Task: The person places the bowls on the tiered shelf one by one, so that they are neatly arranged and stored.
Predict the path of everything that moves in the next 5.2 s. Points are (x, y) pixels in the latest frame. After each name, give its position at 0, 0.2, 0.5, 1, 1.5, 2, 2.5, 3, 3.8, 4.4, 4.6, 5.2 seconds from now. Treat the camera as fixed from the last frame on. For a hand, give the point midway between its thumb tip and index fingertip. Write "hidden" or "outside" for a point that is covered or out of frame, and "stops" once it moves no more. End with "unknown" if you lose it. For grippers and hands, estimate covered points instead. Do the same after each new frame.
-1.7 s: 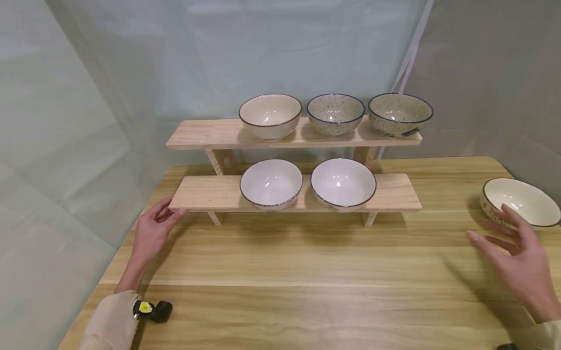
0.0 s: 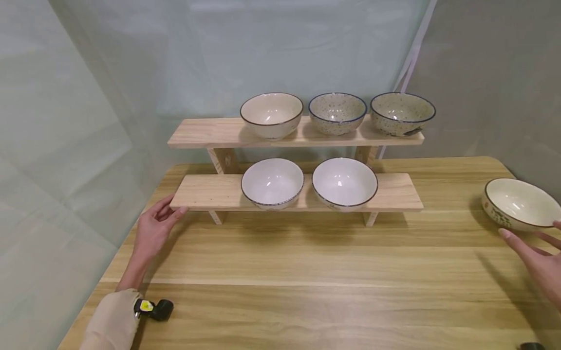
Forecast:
right hand: (529, 223) (530, 219) (533, 214) (530, 213) (527, 213) (525, 211) (521, 209) (522, 206) (519, 207) stops

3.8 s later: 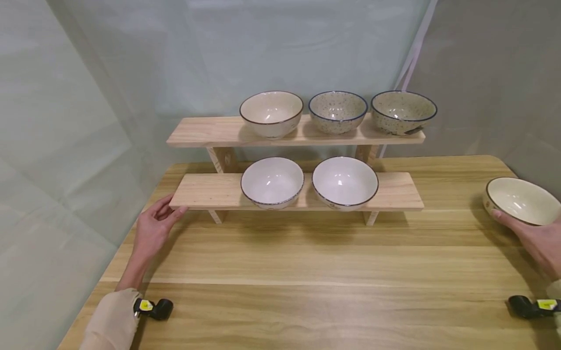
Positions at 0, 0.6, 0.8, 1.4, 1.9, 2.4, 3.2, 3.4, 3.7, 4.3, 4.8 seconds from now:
cream bowl with brown rim and floral pattern: (524, 204) (524, 204) (523, 204) (521, 206) (518, 204) (507, 201) (489, 194) (484, 192) (474, 190) (454, 188) (438, 185)
right hand: (521, 206) (521, 205) (523, 208) (521, 210) (520, 207) (515, 206) (498, 198) (493, 197) (480, 196) (459, 194) (443, 190)

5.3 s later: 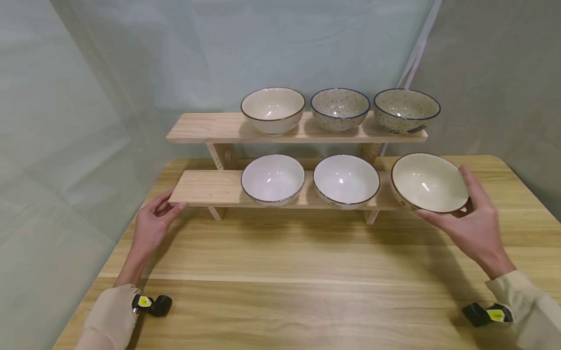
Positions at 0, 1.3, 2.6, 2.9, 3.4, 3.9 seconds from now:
cream bowl with brown rim and floral pattern: (430, 185) (418, 184) (416, 183) (417, 183) (416, 183) hidden
right hand: (435, 189) (423, 189) (422, 186) stops

